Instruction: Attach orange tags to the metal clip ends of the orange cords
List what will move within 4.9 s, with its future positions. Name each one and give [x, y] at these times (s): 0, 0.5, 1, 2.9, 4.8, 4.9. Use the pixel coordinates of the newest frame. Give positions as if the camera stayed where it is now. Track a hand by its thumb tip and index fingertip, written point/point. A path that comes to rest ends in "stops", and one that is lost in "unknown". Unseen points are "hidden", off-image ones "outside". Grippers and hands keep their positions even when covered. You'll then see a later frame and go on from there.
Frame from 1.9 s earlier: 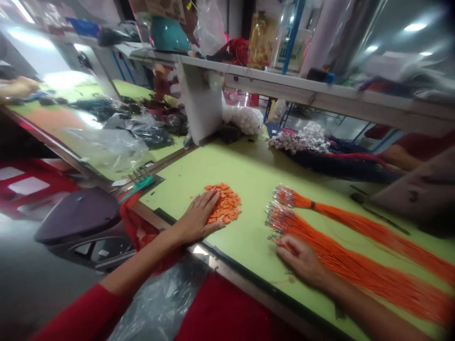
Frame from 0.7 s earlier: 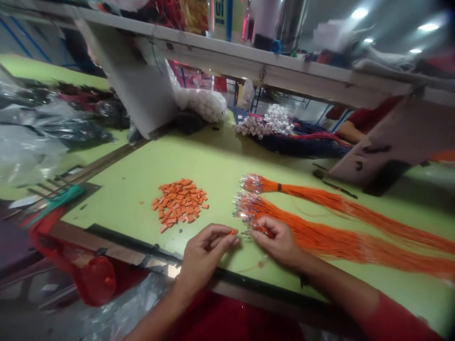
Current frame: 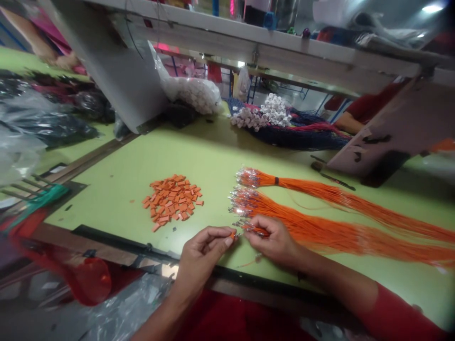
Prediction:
bunch of orange cords with metal clips: [302, 234] [303, 235] [304, 235] [272, 227] hidden [288, 237]
small orange tag: [233, 235] [237, 238] [238, 257] [232, 257] stops
left hand: [231, 239]/[229, 235] [236, 244]/[233, 240] [235, 261]/[240, 263] [129, 136]/[130, 130] [183, 209]/[188, 216] [177, 207]/[182, 213]
right hand: [246, 234]/[251, 238] [244, 238]/[249, 242] [242, 234]/[246, 237] [239, 244]/[252, 249] unknown

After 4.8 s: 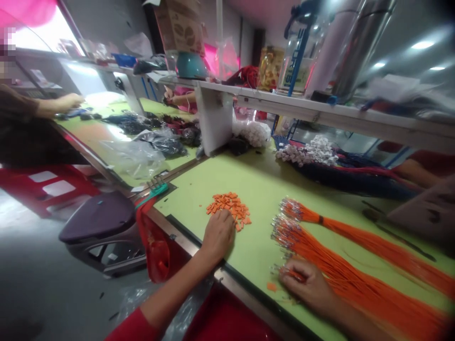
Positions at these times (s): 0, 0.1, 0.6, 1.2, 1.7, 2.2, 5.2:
bunch of orange cords with metal clips: hidden [337, 286] [326, 274] [356, 294] [358, 293] [358, 293] hidden
small orange tag: hidden hidden [217, 177] [269, 259] [273, 267] [272, 268] hidden
left hand: [235, 223]/[237, 230] [232, 220]/[234, 226] [214, 171]/[211, 174] [271, 258]/[270, 256] [278, 264]/[276, 265] [275, 268]/[271, 266] [199, 142]/[200, 140]

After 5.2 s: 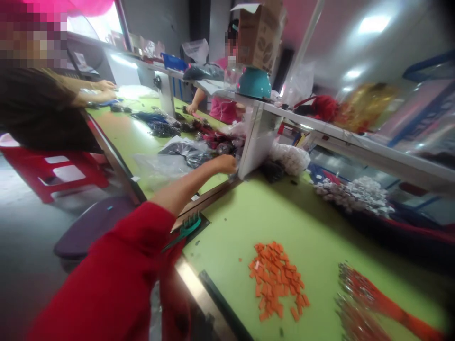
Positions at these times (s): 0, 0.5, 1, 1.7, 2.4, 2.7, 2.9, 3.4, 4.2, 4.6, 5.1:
small orange tag: hidden hidden hidden hidden hidden hidden [306, 340] outside outside outside outside
left hand: [244, 168]/[244, 164] [290, 337]/[300, 327] outside outside [298, 326]/[300, 316] [296, 333]/[299, 329] outside outside outside outside [300, 302]/[290, 304]

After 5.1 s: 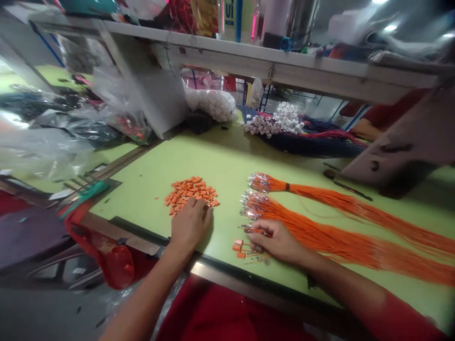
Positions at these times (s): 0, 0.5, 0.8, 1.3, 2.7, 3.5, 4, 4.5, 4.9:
small orange tag: hidden [234, 233] [244, 241] [247, 240] [246, 238] [240, 239] [240, 239] hidden hidden
small orange tag: hidden hidden hidden hidden hidden hidden [206, 212] [239, 236] [240, 239]
left hand: [209, 206]/[206, 212] [234, 237]/[232, 236] [244, 247]/[244, 237] [243, 245]/[244, 239] [244, 241]/[244, 239] [195, 215]/[194, 214] [206, 214]/[206, 215] [233, 238]/[237, 236] [235, 242]/[239, 242]
right hand: [248, 235]/[249, 239] [249, 234]/[253, 237] [249, 238]/[254, 239] [249, 238]/[254, 243] [249, 240]/[255, 243] [247, 233]/[252, 238] [248, 235]/[252, 238] [246, 240]/[252, 240] [252, 241]/[259, 241]

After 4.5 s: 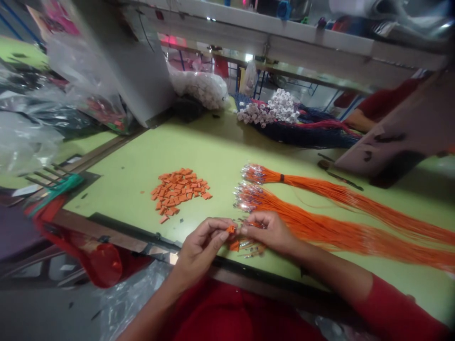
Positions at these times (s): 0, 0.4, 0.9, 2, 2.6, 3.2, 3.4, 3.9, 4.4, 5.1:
bunch of orange cords with metal clips: [306, 232] [307, 233] [306, 233] [306, 233] [308, 233] [293, 224] [292, 223] [300, 230] [301, 228] [306, 230]
small orange tag: [231, 229] [232, 233] [233, 233] [234, 235] [238, 236] [232, 234] [232, 234] [232, 234] [232, 234] hidden
left hand: [225, 232]/[229, 229] [227, 236]/[231, 236] [230, 233]/[229, 233] [232, 236]/[235, 237] [235, 240]/[236, 235] [169, 223]/[148, 199] [172, 211]/[167, 192] [219, 199]/[221, 194] [216, 205]/[216, 202] [234, 230]/[236, 229]
right hand: [238, 234]/[244, 233] [245, 234]/[252, 234] [249, 237]/[253, 239] [252, 241]/[254, 243] [248, 240]/[251, 243] [242, 232]/[241, 236] [242, 229]/[243, 236] [245, 221]/[249, 227] [245, 218]/[250, 226] [248, 229]/[253, 229]

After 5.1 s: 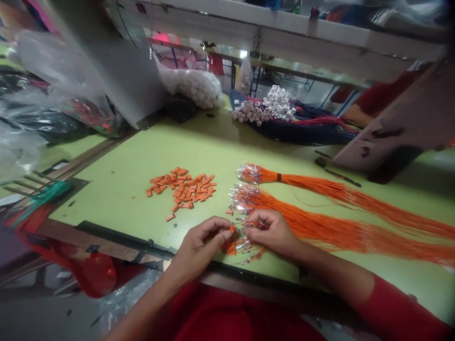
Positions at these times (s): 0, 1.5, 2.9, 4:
small orange tag: hidden [230, 213] [233, 234] [224, 234]
left hand: [230, 234]/[232, 232] [226, 214]/[229, 214] [234, 234]/[234, 235] [221, 238]/[223, 237]
right hand: [244, 232]/[249, 232] [239, 224]/[240, 230] [238, 240]/[245, 239] [236, 236]/[242, 236]

